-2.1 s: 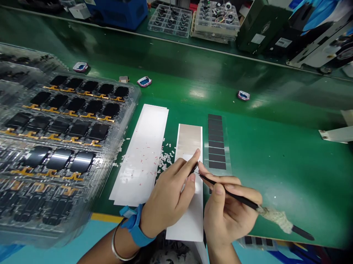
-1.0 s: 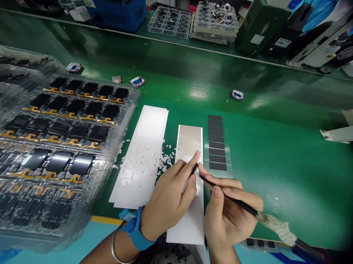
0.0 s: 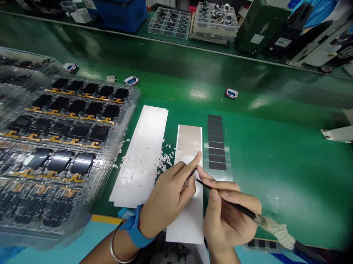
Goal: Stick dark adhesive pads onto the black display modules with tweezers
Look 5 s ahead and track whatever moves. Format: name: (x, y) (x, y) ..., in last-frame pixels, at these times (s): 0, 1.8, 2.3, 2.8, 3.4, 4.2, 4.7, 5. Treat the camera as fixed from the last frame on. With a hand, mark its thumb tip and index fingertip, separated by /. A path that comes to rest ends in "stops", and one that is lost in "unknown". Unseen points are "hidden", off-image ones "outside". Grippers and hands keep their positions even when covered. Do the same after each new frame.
black tweezers with tape-wrapped handle: (252, 215) (245, 126) (197, 180) (196, 190) (190, 189) (198, 162) (200, 164) (200, 169)
black display module with orange flex cable: (191, 174) (231, 88) stops
black display module with orange flex cable: (39, 158) (15, 175) (164, 166) (166, 168) (164, 169) (157, 167) (165, 168) (165, 169)
left hand: (191, 176)/(203, 151) (41, 171)/(49, 133) (170, 163)/(171, 153) (177, 165)/(178, 167) (175, 166)/(176, 167) (163, 163)/(162, 165) (172, 168)/(174, 166) (171, 168)/(172, 167)
right hand: (212, 191)/(225, 197) (232, 124)/(237, 130) (181, 168)/(182, 157) (186, 165)/(180, 163) (182, 168)/(175, 161) (176, 159)/(173, 162) (176, 164)/(175, 170) (174, 165)/(174, 170)

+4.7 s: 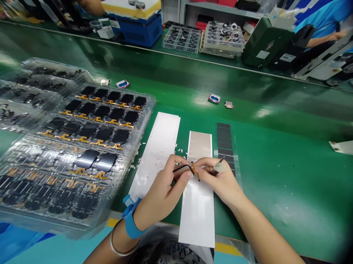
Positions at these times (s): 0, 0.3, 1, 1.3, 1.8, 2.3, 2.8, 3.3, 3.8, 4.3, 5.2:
black tweezers with tape-wrapped handle: (214, 169) (214, 173) (214, 174) (214, 175) (215, 178) (217, 179) (216, 182) (217, 176) (215, 173) (209, 176) (235, 156)
right hand: (192, 168)/(190, 173) (191, 169)/(189, 173) (190, 170)/(190, 173) (190, 170)/(192, 174) (194, 169)/(194, 173) (194, 169)/(196, 175) (192, 169)/(195, 175) (193, 167)/(196, 173) (194, 167)/(193, 170) (192, 176)/(193, 175) (222, 155)/(216, 165)

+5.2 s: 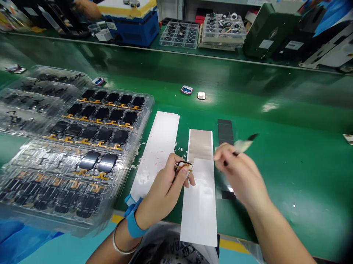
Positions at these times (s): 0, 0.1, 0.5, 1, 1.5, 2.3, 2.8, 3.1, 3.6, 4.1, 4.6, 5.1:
black tweezers with tape-wrapped handle: (235, 153) (251, 147) (223, 154) (224, 155) (264, 169) (250, 186) (249, 185) (249, 186) (293, 189) (285, 205) (288, 204) (309, 237)
black display module with orange flex cable: (184, 167) (189, 171) (190, 171) (191, 171) (193, 172) (192, 175) (193, 174) (191, 173) (205, 183) (232, 209) (233, 208) (215, 191)
left hand: (186, 166)/(186, 172) (191, 172)/(193, 174) (199, 188)/(207, 176) (198, 189)/(206, 177) (198, 173)/(200, 177) (191, 167)/(194, 170) (191, 168)/(193, 173) (194, 169)/(190, 173) (209, 185)/(209, 187) (229, 209)/(233, 210) (232, 210)/(235, 211) (220, 189)/(233, 179)
right hand: (221, 152)/(216, 163) (242, 143)/(224, 155) (205, 155)/(207, 156) (206, 154)/(208, 156) (235, 164)/(239, 164) (222, 177)/(227, 179) (222, 177)/(227, 179) (222, 178)/(228, 180) (256, 179)/(264, 180) (254, 199)/(258, 198) (258, 199)/(263, 198) (258, 212)/(281, 218)

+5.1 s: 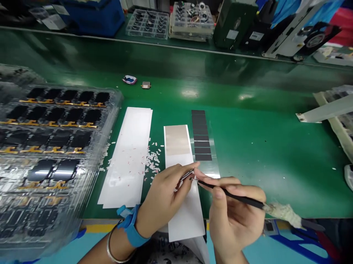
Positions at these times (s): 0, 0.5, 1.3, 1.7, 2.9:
black tweezers with tape-wrapped handle: (252, 202) (235, 198) (232, 190) (230, 192) (232, 194)
black display module with orange flex cable: (185, 178) (179, 168) (178, 165) stops
left hand: (190, 176)/(201, 164) (182, 173)/(190, 150) (180, 172)/(187, 148) stops
right hand: (217, 190)/(231, 191) (202, 180)/(213, 187) (201, 176)/(210, 180) (200, 176)/(209, 179) (196, 178)/(208, 181)

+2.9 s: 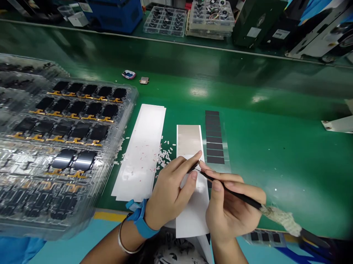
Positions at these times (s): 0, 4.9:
black display module with orange flex cable: (193, 166) (209, 91)
black display module with orange flex cable: (63, 158) (130, 171)
left hand: (195, 172)/(203, 150) (120, 178)/(127, 161)

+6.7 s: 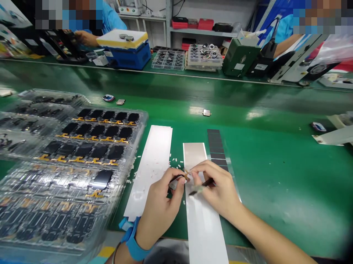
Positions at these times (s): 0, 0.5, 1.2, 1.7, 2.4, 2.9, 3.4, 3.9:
black tweezers with tape-wrapped handle: (205, 184) (189, 173) (203, 169) (205, 172) (206, 175) (236, 157) (232, 160) (258, 190)
black display module with orange flex cable: (177, 180) (150, 176) (172, 181) (174, 179) (175, 180) (206, 193) (209, 192) (193, 181)
left hand: (182, 178)/(186, 179) (151, 169)/(152, 168) (177, 177)/(177, 178) (177, 178)/(178, 178) (182, 178)/(180, 177) (203, 195)/(211, 197) (202, 193)/(211, 192) (196, 177)/(195, 179)
right hand: (195, 174)/(191, 177) (186, 177)/(186, 181) (182, 174)/(182, 178) (181, 177)/(184, 182) (182, 177)/(187, 183) (219, 160)/(221, 160) (217, 163)/(221, 163) (237, 185)/(240, 184)

